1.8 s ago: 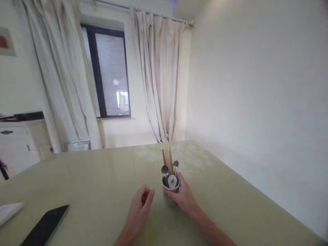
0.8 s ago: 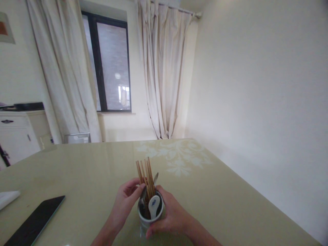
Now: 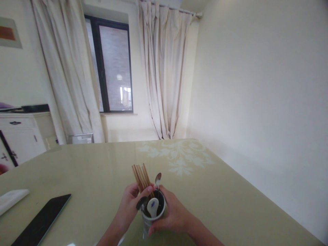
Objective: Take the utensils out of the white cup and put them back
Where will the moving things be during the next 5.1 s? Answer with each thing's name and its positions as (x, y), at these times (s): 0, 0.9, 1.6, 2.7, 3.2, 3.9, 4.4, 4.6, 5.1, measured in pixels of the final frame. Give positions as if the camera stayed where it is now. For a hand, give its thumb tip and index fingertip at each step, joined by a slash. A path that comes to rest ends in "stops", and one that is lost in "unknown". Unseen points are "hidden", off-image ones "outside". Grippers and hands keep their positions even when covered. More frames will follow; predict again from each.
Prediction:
white cup: (153, 213) (154, 208) (159, 202) (159, 201) stops
large metal spoon: (143, 205) (143, 205) (143, 205) (143, 205) (143, 205) (143, 205) (143, 205) (150, 183) (124, 180)
bundle of wooden chopsticks: (143, 183) (119, 173) hidden (133, 190) (135, 189) (141, 189) (139, 193) (138, 195) (134, 201)
left hand: (153, 187)/(154, 187) (115, 166)/(119, 166) unknown
right hand: (148, 241)/(148, 191) (148, 235)/(150, 196) (153, 221)/(155, 187) (153, 222)/(155, 187) (152, 224)/(155, 188) (152, 221)/(154, 188) stops

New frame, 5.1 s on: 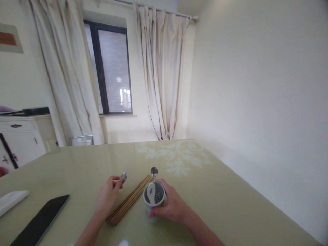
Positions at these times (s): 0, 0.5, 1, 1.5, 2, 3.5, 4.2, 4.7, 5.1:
white cup: (154, 199) (154, 200) (155, 201) (155, 201) (155, 201) (155, 201) (155, 201) (150, 196) (146, 189)
white ceramic spoon: (151, 192) (151, 192) (151, 192) (151, 192) (151, 192) (119, 182) (123, 185) (126, 184) (126, 184)
large metal spoon: (121, 180) (131, 184) (129, 190) stops
long thin metal spoon: (154, 177) (154, 177) (151, 176) (121, 173) (131, 181) (121, 193) stops
left hand: (124, 176)/(121, 180) (129, 183)/(131, 187) (152, 167)/(152, 170) (126, 166)/(123, 173) (131, 178)/(131, 183) (119, 178)/(120, 180) (122, 181)/(126, 182) (135, 198)/(133, 180) (136, 200)/(136, 179)
right hand: (148, 220)/(151, 188) (151, 221)/(156, 177) (153, 207)/(152, 187) (152, 205)/(151, 190) (153, 206)/(153, 188) (151, 207)/(155, 179) (154, 215)/(157, 176) (148, 214)/(152, 185) (151, 203)/(152, 184)

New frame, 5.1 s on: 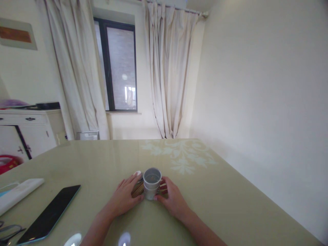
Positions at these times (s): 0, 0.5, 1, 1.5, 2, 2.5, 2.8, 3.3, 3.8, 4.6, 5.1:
white cup: (152, 184) (151, 183) (151, 183) (154, 185) (169, 203) stops
wooden chopstick: hidden hidden hidden hidden hidden (148, 187) (157, 189) (163, 182) (190, 169) (174, 180) (168, 180)
wooden chopstick: hidden hidden hidden hidden hidden hidden hidden hidden hidden (150, 188) (162, 183)
left hand: (141, 194)/(141, 174) (143, 180)/(139, 170) (140, 174)/(134, 188) (158, 188)/(152, 174) (157, 201)/(157, 184) (140, 192)/(139, 196) (150, 191)/(150, 196) (158, 187)/(159, 189) (138, 186)/(140, 189) (148, 189)/(147, 194) (160, 191)/(164, 187)
right hand: (156, 198)/(157, 180) (168, 178)/(177, 183) (172, 176)/(179, 188) (172, 173)/(181, 185) (176, 168)/(176, 181) (171, 172)/(169, 185) (167, 174)/(167, 185) (167, 173)/(165, 178) (196, 161)/(193, 160) (175, 170)/(171, 179) (166, 177)/(165, 183)

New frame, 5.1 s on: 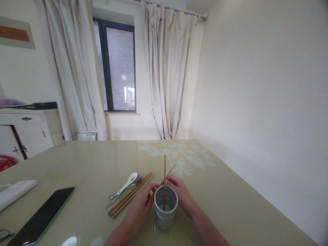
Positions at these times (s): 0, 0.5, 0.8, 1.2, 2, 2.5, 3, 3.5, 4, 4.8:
wooden chopstick: (158, 185) (190, 169) (171, 180) (165, 183) (165, 183) (165, 183) hidden hidden hidden hidden
wooden chopstick: hidden hidden (144, 191) (153, 187) (189, 168) (192, 171) (167, 180) (166, 180) (163, 182) hidden
wooden chopstick: hidden hidden hidden hidden hidden hidden (139, 188) (140, 191) (143, 190) (197, 168)
left hand: (156, 194)/(161, 190) (136, 189)/(137, 192) (138, 193)/(139, 195) (151, 187)/(151, 192) (132, 190)/(133, 192) (133, 191)/(134, 193) (134, 191)/(135, 194) (136, 192)/(137, 195) (139, 191)/(140, 194) (152, 186)/(159, 187)
right hand: (163, 180)/(162, 185) (195, 162)/(191, 163) (172, 172)/(170, 178) (167, 175)/(164, 185) (196, 163)/(190, 161) (199, 163)/(195, 163) (166, 178)/(166, 180) (164, 181)/(164, 185) (169, 172)/(164, 182) (209, 162)/(203, 161)

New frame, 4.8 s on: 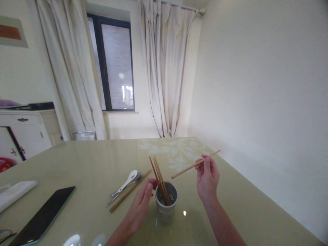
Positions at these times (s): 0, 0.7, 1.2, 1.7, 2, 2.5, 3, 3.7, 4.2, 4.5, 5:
wooden chopstick: (196, 164) (171, 177) (173, 176) (170, 176) (170, 177) (170, 177) (170, 177) hidden hidden hidden hidden
wooden chopstick: (131, 191) (131, 191) (136, 187) (139, 184) (142, 184) (164, 180) (184, 170) (168, 176) (166, 178) (163, 178) hidden
wooden chopstick: (130, 191) (130, 191) (130, 191) (130, 191) (130, 191) (130, 191) (130, 191) (130, 191) (139, 181) (139, 177) (164, 180)
left hand: (152, 183)/(159, 183) (149, 180)/(157, 180) (133, 187)/(134, 189) (134, 189)/(134, 191) (139, 186)/(139, 189) (152, 191)/(158, 185) (139, 178)/(142, 176) (129, 189)/(132, 189) (134, 185)/(134, 189) (136, 180)/(137, 181) (155, 191)/(159, 185)
right hand: (207, 158)/(202, 157) (171, 170)/(170, 176) (173, 168)/(172, 174) (170, 170)/(169, 176) (172, 168)/(169, 176) (173, 176)/(169, 175) (193, 163)/(190, 164) (168, 173)/(168, 174) (166, 175)/(165, 177) (166, 176)/(164, 176) (176, 171)/(172, 173)

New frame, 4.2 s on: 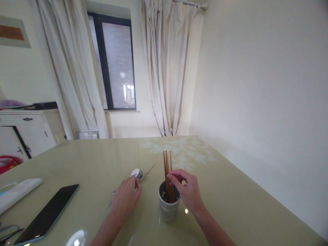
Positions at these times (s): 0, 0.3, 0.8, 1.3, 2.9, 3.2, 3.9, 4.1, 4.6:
white ceramic spoon: (134, 174) (134, 174) (134, 174) (134, 174) (164, 179) (169, 181) (170, 190) (172, 195) (172, 195)
large metal spoon: (140, 176) (140, 176) (140, 176) (140, 176) (140, 176) (140, 176) (136, 179) (136, 177) (166, 185)
wooden chopstick: (141, 180) (141, 175) (166, 179) (182, 170) hidden hidden hidden hidden hidden
left hand: (136, 183)/(137, 187) (138, 178)/(139, 180) (157, 190)/(161, 184) (161, 192)/(165, 183) (150, 193)/(155, 193) (152, 204)/(159, 196) (129, 183)/(130, 185) (131, 178)/(132, 181) (152, 191)/(157, 187)
right hand: (168, 174)/(167, 176) (168, 175)/(166, 174) (179, 170)/(174, 172) (184, 163)/(181, 164) (180, 176)/(176, 171) (177, 170)/(180, 169) (171, 178)/(169, 179) (172, 177)/(171, 179) (173, 185)/(168, 191)

